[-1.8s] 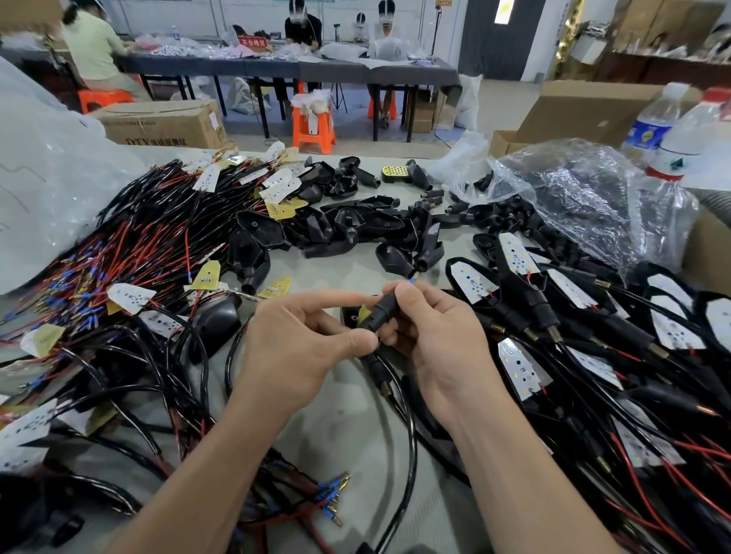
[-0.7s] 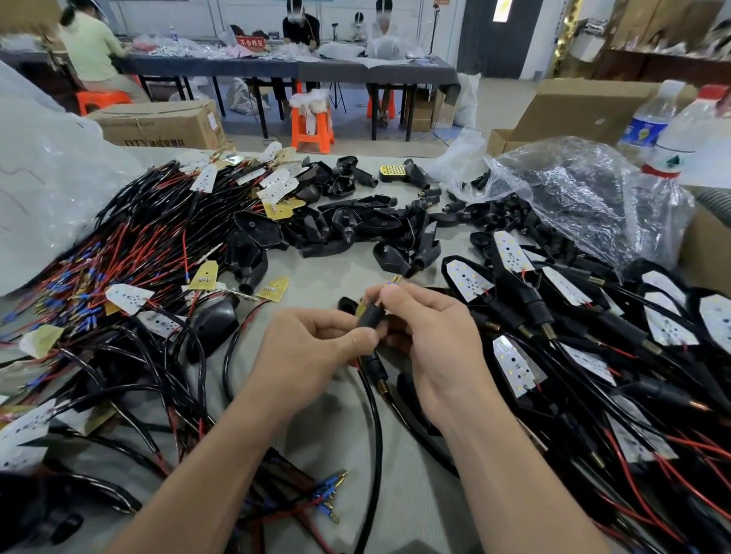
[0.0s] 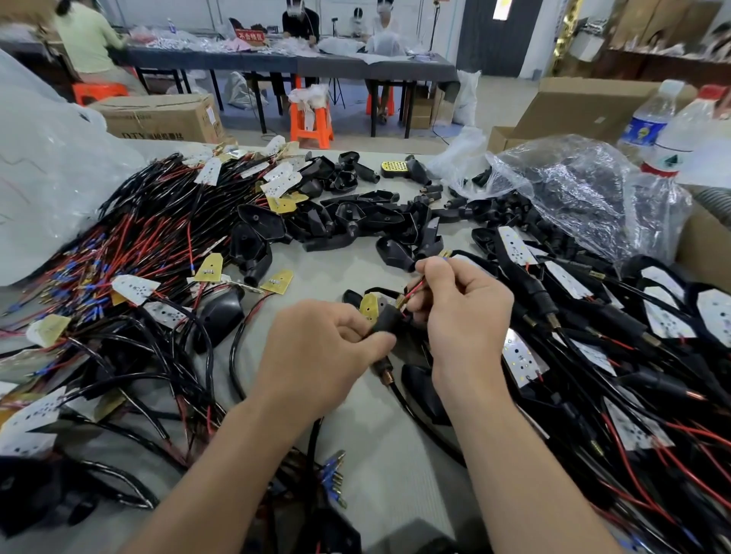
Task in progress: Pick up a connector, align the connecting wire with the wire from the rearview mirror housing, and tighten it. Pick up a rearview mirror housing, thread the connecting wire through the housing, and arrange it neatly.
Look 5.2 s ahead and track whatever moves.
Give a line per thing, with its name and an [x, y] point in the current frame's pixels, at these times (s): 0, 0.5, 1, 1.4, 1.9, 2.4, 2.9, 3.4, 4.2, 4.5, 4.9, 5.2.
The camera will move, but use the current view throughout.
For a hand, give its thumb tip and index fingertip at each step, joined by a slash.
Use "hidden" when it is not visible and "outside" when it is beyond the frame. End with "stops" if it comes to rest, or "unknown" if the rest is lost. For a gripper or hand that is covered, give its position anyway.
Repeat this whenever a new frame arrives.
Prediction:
black cylindrical connector: [386, 323] [392, 311] [380, 310] [391, 354] [382, 333] [375, 327] [397, 302] [383, 304] [424, 310] [496, 292] [592, 270] [617, 291]
black mirror housing with LED board and cable: [331, 535] [335, 535] [332, 532] [345, 506] [358, 428] [359, 411] [340, 324] [333, 323] [364, 309] [391, 310] [522, 232] [555, 247]
left hand: [390, 336]/[376, 345] [382, 344]/[387, 306] [376, 322]/[371, 301] [387, 360]/[393, 370] [378, 346]/[397, 343] [378, 333]/[392, 328] [353, 330]/[368, 301] [349, 325]/[366, 296] [352, 317]/[368, 318] [381, 304]/[395, 315] [526, 262]/[498, 232] [517, 286]/[526, 232]
right hand: [431, 263]/[412, 270] [406, 278]/[396, 276] [389, 274]/[374, 297] [473, 246]/[448, 260] [419, 264]/[408, 258] [378, 303]/[367, 305] [411, 274]/[416, 282] [392, 290]/[395, 306] [363, 328]/[373, 380] [415, 322]/[409, 265] [641, 285]/[603, 258] [642, 316]/[604, 276]

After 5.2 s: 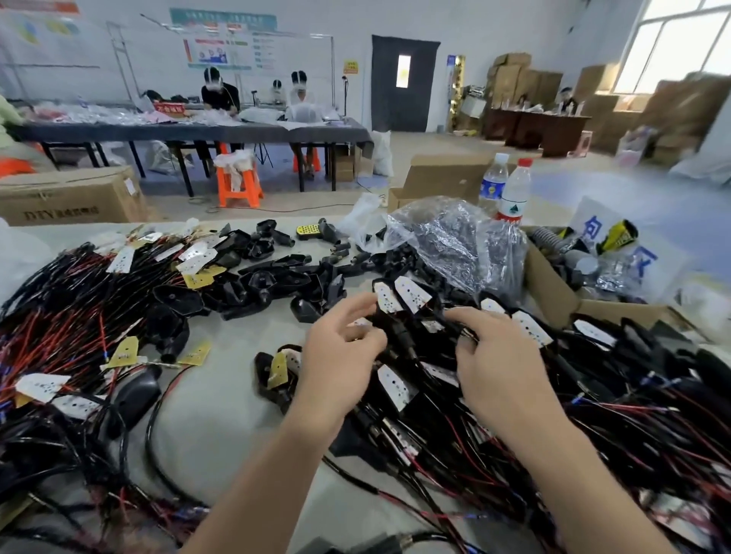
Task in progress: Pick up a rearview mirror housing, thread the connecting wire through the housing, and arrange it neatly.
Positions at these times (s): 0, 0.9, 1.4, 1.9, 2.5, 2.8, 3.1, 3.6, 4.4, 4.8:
connecting wire with yellow-backed LED board: hidden hidden [110, 412] [270, 313] [299, 363] [287, 360] [280, 350] [258, 415] [234, 432] [239, 420]
empty black mirror housing: [168, 336] [168, 336] [168, 336] [168, 336] [177, 338] [183, 339] [207, 358] [200, 424] stops
left hand: [380, 332]/[379, 291] [139, 415]/[114, 398] [103, 359]/[82, 295] [113, 383]/[118, 353] [174, 323]/[172, 325] [182, 306]/[180, 322] [246, 382]/[232, 380] [212, 354]/[246, 361] [112, 347]/[112, 342] [94, 344]/[103, 343]
right hand: [467, 340]/[442, 314] [196, 410]/[175, 406] [104, 419]/[77, 422] [260, 297]/[248, 304] [295, 387]/[275, 372] [287, 377]/[272, 386] [279, 367]/[256, 358] [275, 436]/[246, 443] [288, 459]/[262, 476] [303, 466]/[300, 479]

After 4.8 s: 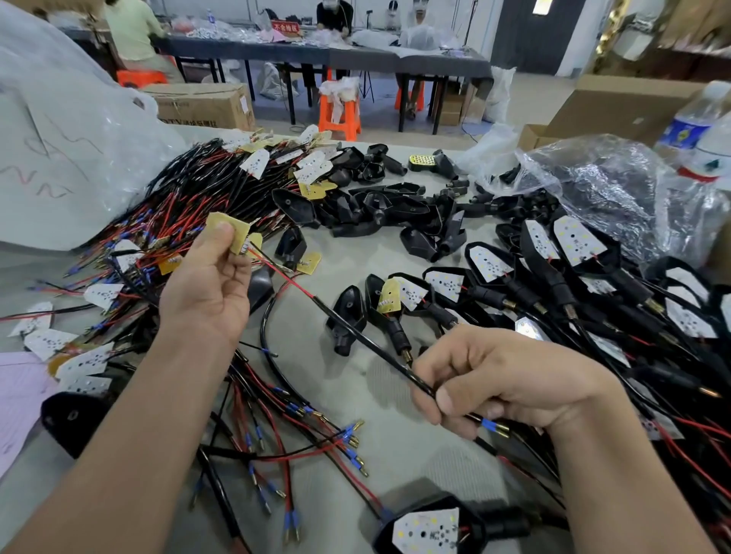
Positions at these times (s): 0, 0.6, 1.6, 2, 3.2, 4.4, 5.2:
connecting wire with yellow-backed LED board: [356, 334] [519, 291] [511, 301] [514, 285] [497, 298] [385, 256] [362, 402]
empty black mirror housing: [347, 318] [350, 304] [381, 300] [392, 272] [394, 281] [491, 239] [401, 294]
left hand: [224, 225]/[231, 226] [359, 329]/[335, 263] [363, 333]/[389, 281] [351, 317]/[359, 267] [360, 306]/[355, 277] [292, 275]/[280, 266] [374, 279]/[415, 298]
right hand: [430, 401]/[428, 414] [395, 302]/[387, 295] [378, 302]/[397, 322] [419, 274]/[410, 260] [398, 291]/[391, 280] [470, 251]/[473, 256] [376, 313]/[391, 327]

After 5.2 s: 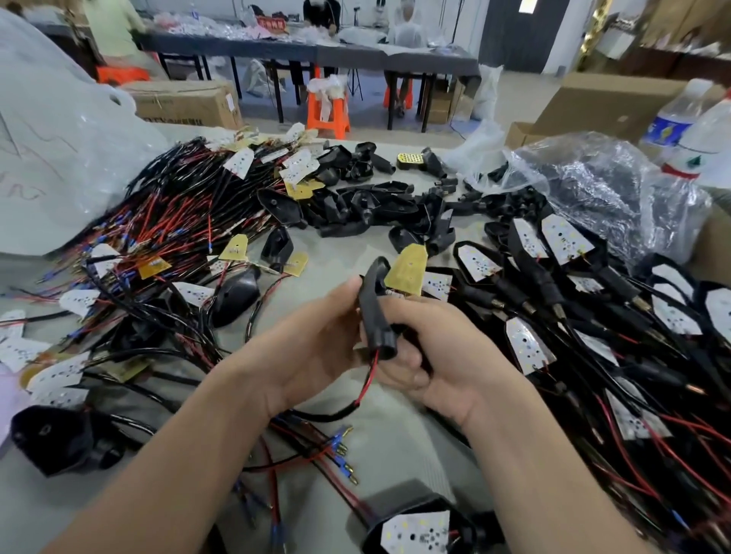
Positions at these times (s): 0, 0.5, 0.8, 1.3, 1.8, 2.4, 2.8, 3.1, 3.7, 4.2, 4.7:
connecting wire with yellow-backed LED board: [348, 408] [385, 362] [420, 297] [419, 332] [418, 321] [421, 324] [422, 321] [418, 322] [412, 321] [415, 317] [415, 302]
empty black mirror housing: [376, 306] [333, 265] [320, 247] [362, 329] [364, 327] [356, 340] [355, 336] [354, 345] [360, 349] [374, 347] [359, 331]
left hand: [360, 282]/[403, 300] [310, 253]/[339, 236] [297, 243]/[320, 230] [342, 319]/[353, 275] [333, 286]/[340, 269] [343, 299]/[355, 282] [349, 302]/[358, 284] [362, 304]/[371, 286] [347, 297]/[351, 298] [339, 307]/[346, 287] [337, 302]/[349, 289]
right hand: [362, 317]/[377, 331] [388, 293]/[371, 290] [411, 271]/[414, 257] [417, 322]/[389, 313] [376, 307]/[381, 302] [380, 308]/[373, 297] [379, 309]/[372, 301] [370, 305]/[371, 298] [363, 319]/[372, 328] [377, 313]/[382, 308] [402, 310]/[392, 298]

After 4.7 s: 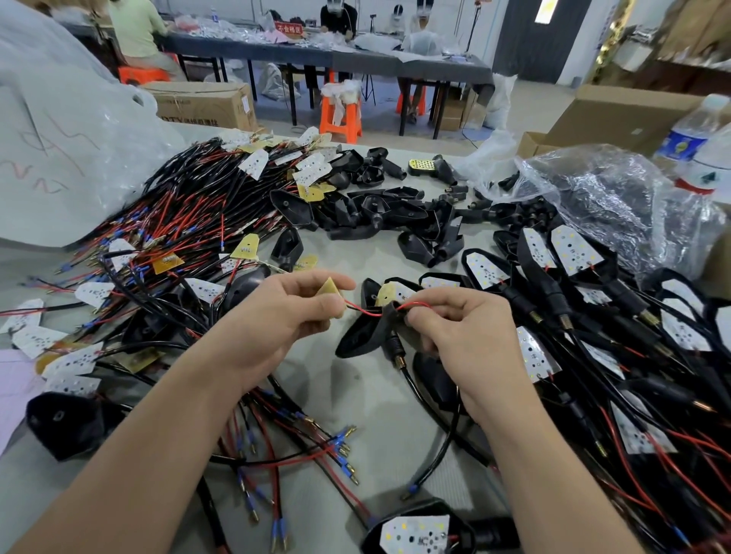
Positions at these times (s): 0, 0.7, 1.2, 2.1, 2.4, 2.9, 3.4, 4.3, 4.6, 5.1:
connecting wire with yellow-backed LED board: [423, 306] [415, 300] [406, 305] [402, 296] [357, 311] [352, 322] [366, 321] [370, 310] [359, 306] [365, 322]
empty black mirror housing: [365, 332] [333, 300] [321, 288] [353, 289] [356, 288] [372, 297] [388, 294] [395, 294] [378, 294] [362, 354]
left hand: [346, 303]/[358, 290] [349, 326]/[360, 267] [340, 323]/[346, 267] [346, 320]/[337, 279] [345, 318]/[333, 302] [351, 331]/[356, 313] [359, 332]/[376, 309] [375, 337]/[383, 299] [369, 317]/[368, 292] [371, 331]/[376, 310]
right hand: [409, 314]/[400, 301] [415, 308]/[417, 292] [415, 300]/[409, 284] [359, 332]/[333, 309] [366, 316]/[354, 290] [363, 324]/[365, 323] [380, 318]/[379, 331] [372, 319]/[374, 324] [375, 321]/[365, 313] [383, 325]/[373, 334]

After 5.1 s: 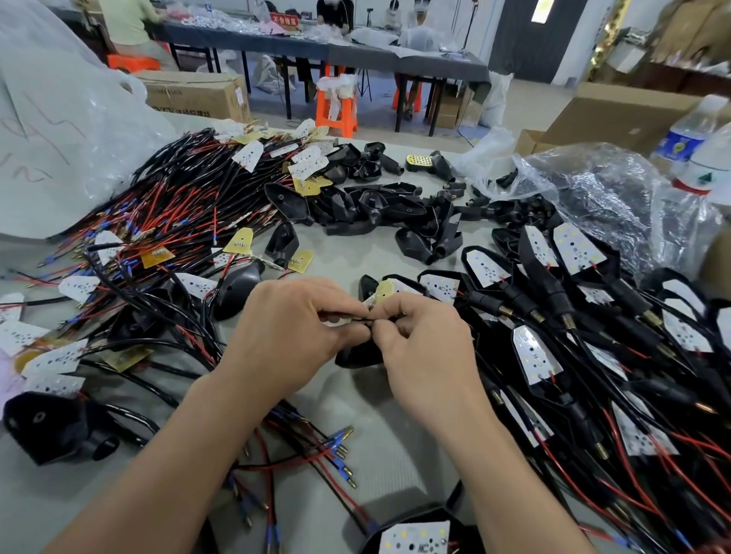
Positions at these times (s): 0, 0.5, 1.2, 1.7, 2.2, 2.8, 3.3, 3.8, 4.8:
connecting wire with yellow-backed LED board: [363, 320] [366, 310] [369, 300] [384, 292] [381, 296] [374, 309] [380, 312] [386, 309] [380, 298]
empty black mirror housing: [360, 353] [361, 341] [373, 333] [387, 328] [386, 326] [376, 349] [374, 352] [396, 336] [384, 349]
left hand: [369, 329]/[375, 308] [363, 305]/[346, 312] [363, 300]/[369, 297] [374, 333]/[379, 299] [372, 328]/[374, 295] [355, 330]/[379, 310] [380, 310]/[370, 305] [355, 312]/[376, 277] [354, 292]/[360, 285]
right hand: [381, 324]/[372, 333] [374, 318]/[369, 317] [389, 305]/[384, 312] [404, 292]/[394, 296] [404, 293]/[396, 293] [391, 295]/[386, 305] [398, 289]/[397, 301] [414, 287]/[409, 292] [402, 293]/[394, 304]

